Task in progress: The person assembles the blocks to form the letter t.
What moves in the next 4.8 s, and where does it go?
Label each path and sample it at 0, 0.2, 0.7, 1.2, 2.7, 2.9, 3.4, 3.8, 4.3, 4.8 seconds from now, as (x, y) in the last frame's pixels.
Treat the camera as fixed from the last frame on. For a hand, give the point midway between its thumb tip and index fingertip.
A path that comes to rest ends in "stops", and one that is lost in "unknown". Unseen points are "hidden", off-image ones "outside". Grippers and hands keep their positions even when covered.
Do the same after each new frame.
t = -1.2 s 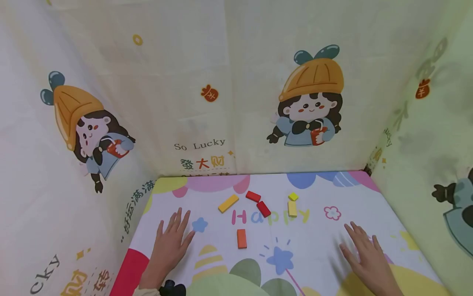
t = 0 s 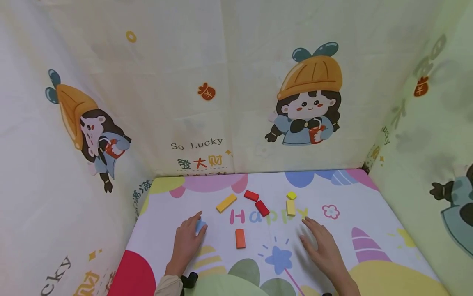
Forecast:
long light-orange block: (226, 203) (226, 203) (226, 203) (226, 203) (226, 203) (227, 202) (228, 203) (230, 203) (239, 208) (248, 214)
left hand: (202, 222) (204, 221) (209, 220) (212, 215) (220, 211) (220, 211) (221, 211) (225, 214) (236, 220) (245, 227)
right hand: (303, 232) (294, 230) (274, 225) (259, 218) (235, 204) (234, 204) (234, 205) (234, 201) (240, 203) (249, 209)

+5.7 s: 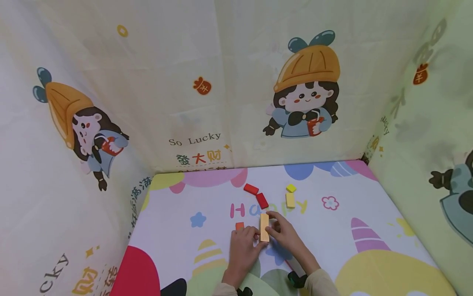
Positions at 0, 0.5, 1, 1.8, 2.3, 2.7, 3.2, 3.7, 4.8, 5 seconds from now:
long light-orange block: (265, 227) (269, 233) stops
orange block: (239, 228) (239, 228) (239, 228) (239, 228) (239, 228) (241, 230) (243, 227) (247, 221) (259, 216) (260, 217)
pale yellow rectangular block: (290, 201) (290, 201) (290, 201) (290, 201) (290, 201) (290, 200) (290, 200) (289, 203) (279, 213) (277, 214)
left hand: (264, 243) (269, 249) (269, 251) (243, 231) (240, 232) (239, 233) (240, 232) (245, 224) (257, 217) (258, 217)
right hand: (265, 224) (269, 230) (270, 231) (286, 214) (293, 205) (293, 203) (293, 203) (293, 206) (284, 216) (281, 217)

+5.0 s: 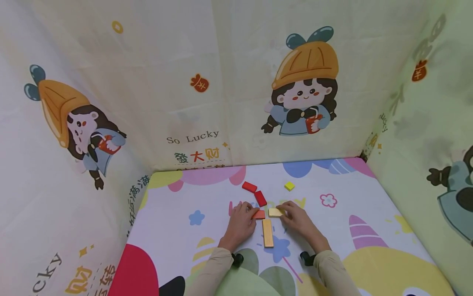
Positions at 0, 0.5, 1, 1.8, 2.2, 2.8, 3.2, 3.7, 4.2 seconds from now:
right hand: (279, 215) (276, 217) (274, 218) (270, 219) (269, 220) (269, 219) (269, 217) (267, 205) (261, 197)

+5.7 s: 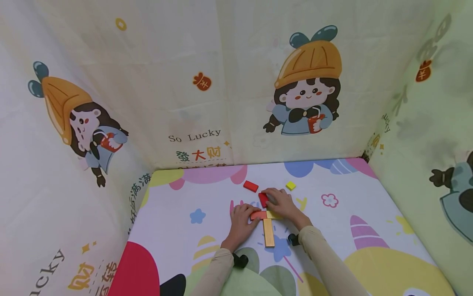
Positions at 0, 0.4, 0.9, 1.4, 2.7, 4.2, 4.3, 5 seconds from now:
right hand: (264, 200) (265, 201) (265, 203) (266, 202) (271, 211) (270, 240) (270, 240) (279, 217)

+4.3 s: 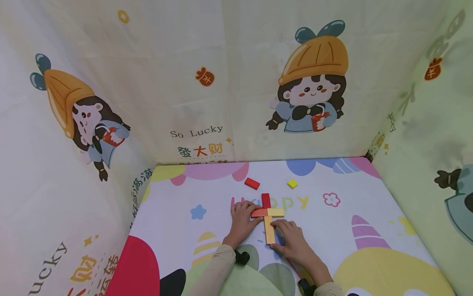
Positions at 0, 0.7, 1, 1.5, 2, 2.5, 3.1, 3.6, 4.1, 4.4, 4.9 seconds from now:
right hand: (271, 238) (281, 215) (279, 214) (277, 213) (271, 203) (268, 200) (269, 200) (266, 196) (266, 189) (276, 186) (292, 185)

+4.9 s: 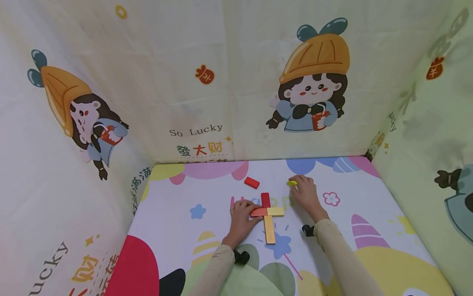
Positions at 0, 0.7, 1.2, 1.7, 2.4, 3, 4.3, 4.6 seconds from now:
small yellow square block: (292, 183) (291, 185) (292, 188) (293, 191) (294, 200) (292, 214) (284, 244) (280, 250)
right hand: (292, 184) (295, 188) (296, 191) (296, 193) (297, 203) (295, 217) (281, 249) (278, 254)

